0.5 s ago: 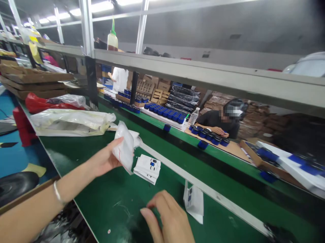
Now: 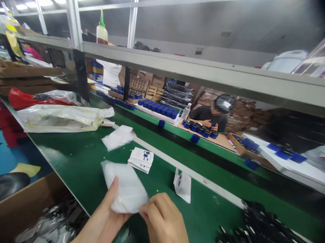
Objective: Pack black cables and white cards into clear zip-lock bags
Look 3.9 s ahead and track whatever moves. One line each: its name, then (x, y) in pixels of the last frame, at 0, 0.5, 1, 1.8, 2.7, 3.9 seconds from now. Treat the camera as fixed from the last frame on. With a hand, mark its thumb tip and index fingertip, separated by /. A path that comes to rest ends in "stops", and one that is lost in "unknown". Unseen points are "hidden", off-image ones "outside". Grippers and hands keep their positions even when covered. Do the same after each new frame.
clear zip-lock pack of small bags: (125, 187) (132, 205) (135, 208) (139, 203) (140, 201) (141, 213)
left hand: (122, 178)/(139, 180) (155, 236)/(149, 238) (149, 240)/outside (143, 236)/outside (143, 225)/(130, 238) (123, 225)/(146, 193)
right hand: (146, 206)/(142, 214) (163, 217)/(158, 241) (149, 232)/outside (154, 234)/outside (147, 224)/outside (148, 230)/(148, 223)

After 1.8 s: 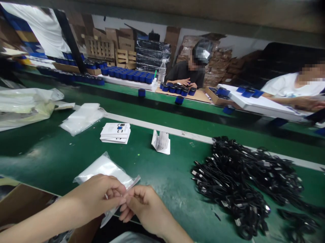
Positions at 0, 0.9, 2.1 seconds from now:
clear zip-lock pack of small bags: (106, 175) (103, 174) (117, 181)
left hand: (123, 196)/(124, 206) (119, 189)/(106, 204) (105, 194)/(124, 162)
right hand: (124, 194)/(122, 205) (122, 187)/(121, 207) (131, 189)/(129, 184)

